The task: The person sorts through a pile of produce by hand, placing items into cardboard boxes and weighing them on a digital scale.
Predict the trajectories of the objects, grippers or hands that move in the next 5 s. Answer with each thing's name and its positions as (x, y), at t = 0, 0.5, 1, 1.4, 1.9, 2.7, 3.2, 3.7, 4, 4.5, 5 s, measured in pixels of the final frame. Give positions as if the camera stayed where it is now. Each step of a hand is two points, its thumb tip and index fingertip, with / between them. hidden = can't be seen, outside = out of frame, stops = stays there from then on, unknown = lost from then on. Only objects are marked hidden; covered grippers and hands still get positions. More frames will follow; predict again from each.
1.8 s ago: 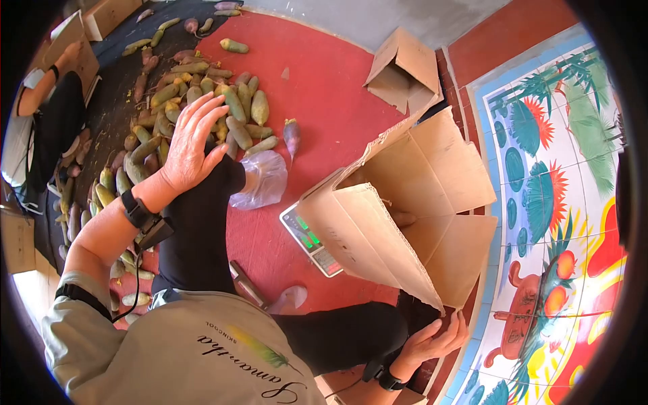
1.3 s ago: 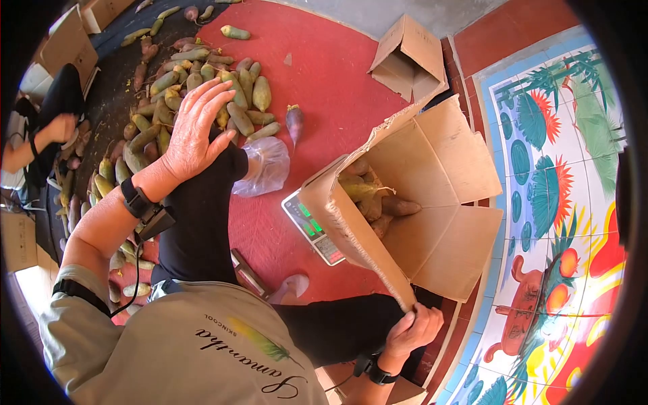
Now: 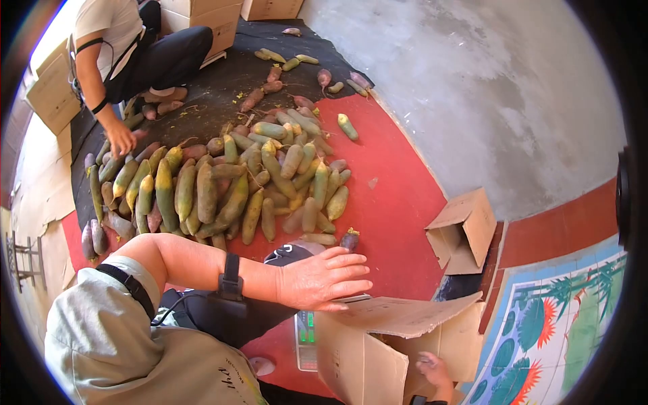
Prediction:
left hand: (342, 307)/(369, 283) (339, 310)/(371, 284) (341, 310)/(370, 286) (345, 312)/(371, 288) (341, 293)/(361, 269) (225, 184)/(222, 173) (228, 197)/(223, 182) (228, 219)/(233, 198) (219, 218)/(224, 192) unknown
right hand: (419, 365)/(420, 356) (379, 362)/(381, 356) (378, 363)/(379, 360) (416, 372)/(418, 371) (401, 395)/(402, 388) (366, 403)/(382, 401) (370, 401)/(385, 400) (372, 400)/(388, 398) (372, 399)/(389, 398) (368, 400)/(385, 399) (364, 403)/(381, 399)

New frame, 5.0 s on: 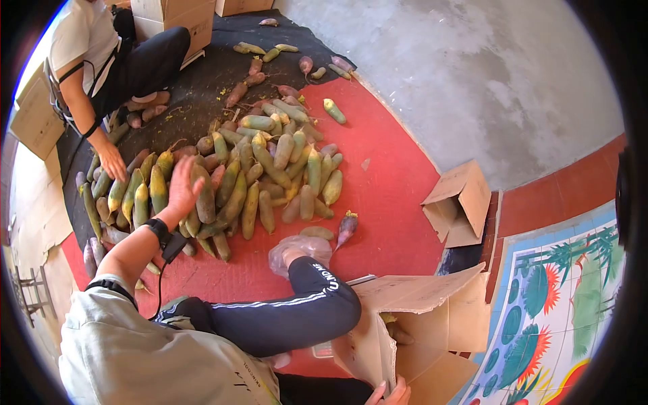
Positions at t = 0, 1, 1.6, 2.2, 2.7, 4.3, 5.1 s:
left hand: (201, 181)/(193, 159) (262, 210)/(266, 193) (232, 191)/(227, 171) (213, 220)/(214, 188) (214, 221)/(213, 190) (254, 204)/(265, 185) (243, 210)/(248, 204)
right hand: (386, 382)/(401, 376) outside outside (417, 392)/(438, 391) (444, 380)/(453, 376) outside outside

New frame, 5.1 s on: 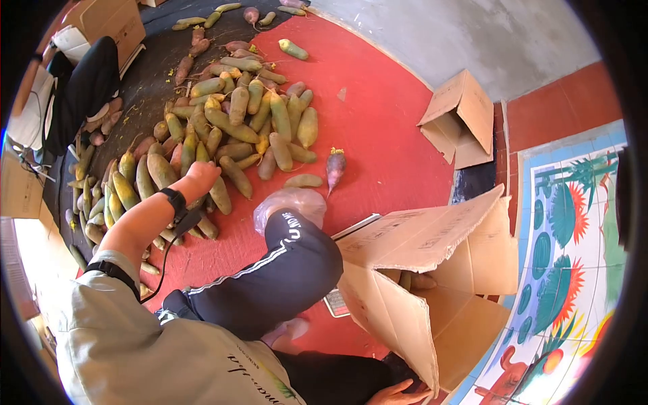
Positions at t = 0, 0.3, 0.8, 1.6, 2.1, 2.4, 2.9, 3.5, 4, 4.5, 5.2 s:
long thick green radish: (218, 191) (216, 197) (218, 202) (200, 164) (209, 182) (240, 166) (342, 352) (462, 362) (454, 357) (457, 339) hidden
left hand: (208, 182)/(212, 174) (206, 198)/(206, 179) (212, 207)/(209, 190) (186, 164)/(174, 149) (186, 177)/(181, 184) (184, 169)/(195, 179) (295, 319)/(296, 327) (340, 261)/(359, 245) (344, 259)/(362, 256) (350, 271)/(364, 271) (354, 266)/(368, 266)
right hand: (411, 379)/(432, 389) (412, 383)/(432, 390) (413, 386)/(432, 392) (413, 386)/(431, 389) (411, 387)/(432, 390) outside (352, 396)/(390, 385) outside (461, 377)/(478, 372) (458, 349)/(471, 338) outside

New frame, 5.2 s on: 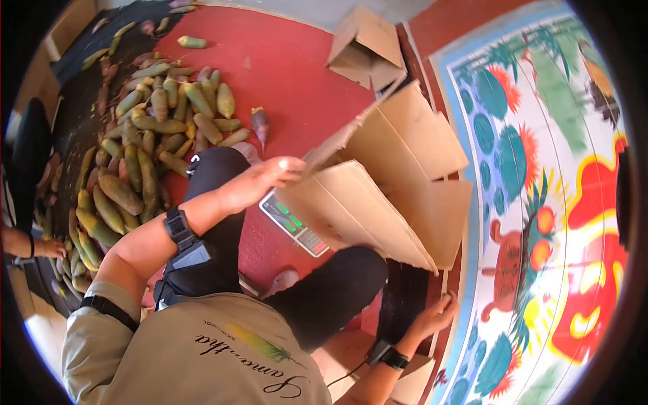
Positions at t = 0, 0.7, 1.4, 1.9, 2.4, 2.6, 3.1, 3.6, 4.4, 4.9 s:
large open cardboard box with torn flaps: (380, 182) (380, 182) (380, 182) (380, 182) (380, 182) (380, 182) (380, 182) (381, 180) (396, 212) (407, 309)
open cardboard box of radishes: (364, 367) (373, 383) (380, 384) (370, 389) outside outside outside stops
left hand: (284, 160)/(303, 167) (294, 162)/(308, 164) (301, 162)/(308, 163) (294, 149)/(298, 153) (294, 150)/(299, 154) (300, 155)/(303, 161) (341, 96)/(329, 107) (364, 124)/(344, 118) (400, 177)/(385, 171) (440, 288)/(433, 281)
right hand: (446, 296)/(449, 292) (344, 342)/(345, 343) (350, 335)/(348, 336) (330, 352)/(332, 352) (306, 402)/outside (296, 395)/(298, 397) (444, 278)/(431, 271) (451, 236)/(445, 233) (433, 295)/(426, 292) (418, 378)/(412, 376)

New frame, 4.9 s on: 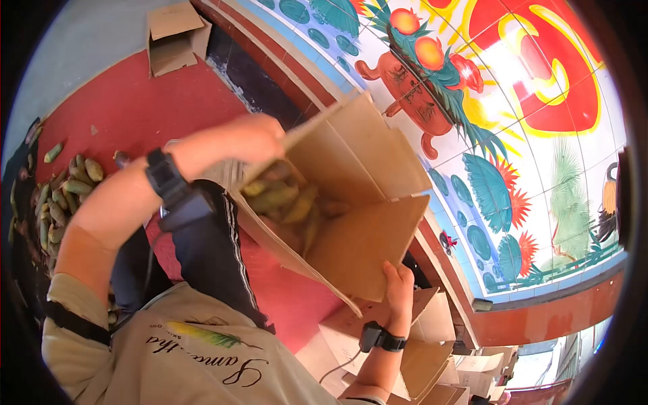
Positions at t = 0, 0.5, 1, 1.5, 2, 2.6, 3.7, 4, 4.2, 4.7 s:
large open cardboard box with torn flaps: (329, 202) (346, 271) stops
empty cardboard box with printed symbols: (398, 299) (398, 299) (398, 299) (398, 299) outside (347, 396) outside outside (446, 367) (397, 150)
left hand: (274, 154)/(269, 155) (291, 208)/(293, 211) (194, 138)/(199, 140) (175, 137)/(180, 139) (160, 144)/(164, 149) (166, 162)/(170, 167) (167, 177)/(170, 182) (167, 177)/(170, 182) (165, 176)/(170, 181) (155, 178)/(157, 155)
right hand: (388, 264)/(383, 265) (383, 312)/(387, 313) (398, 323)/(398, 328) (420, 396)/(425, 396) (403, 399)/(401, 400) (399, 399)/(390, 404) (514, 393)/(510, 394) (557, 354)/(555, 356) (578, 317)/(576, 321) (591, 114)/(585, 128)

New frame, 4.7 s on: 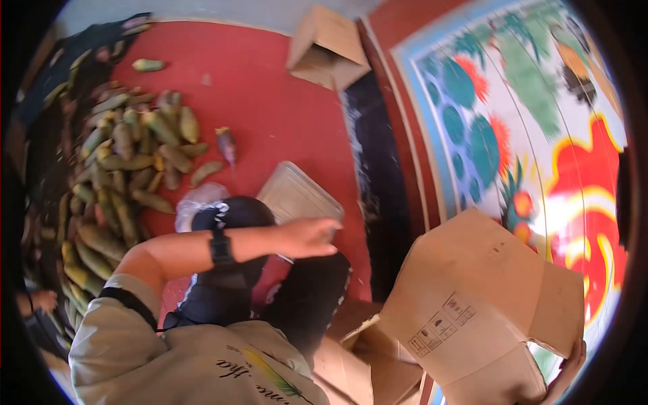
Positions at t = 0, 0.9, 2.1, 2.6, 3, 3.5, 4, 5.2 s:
empty cardboard box with printed symbols: (481, 314) (377, 142) (346, 180) (353, 202) (344, 201) (343, 206) (356, 209) (356, 209)
left hand: (330, 249)/(337, 224) (295, 194)/(277, 156) (276, 191)/(264, 155) (283, 194)/(273, 161) (279, 192)/(269, 160) (279, 193)/(271, 162) (126, 224)/(112, 210) (114, 249)/(120, 251)
right hand: (570, 341)/(564, 345) (494, 136)/(496, 134) (424, 219)/(430, 219) (405, 248)/(417, 242) (391, 237)/(398, 236) (395, 248)/(402, 243) (367, 274)/(373, 263) (328, 277)/(328, 271)

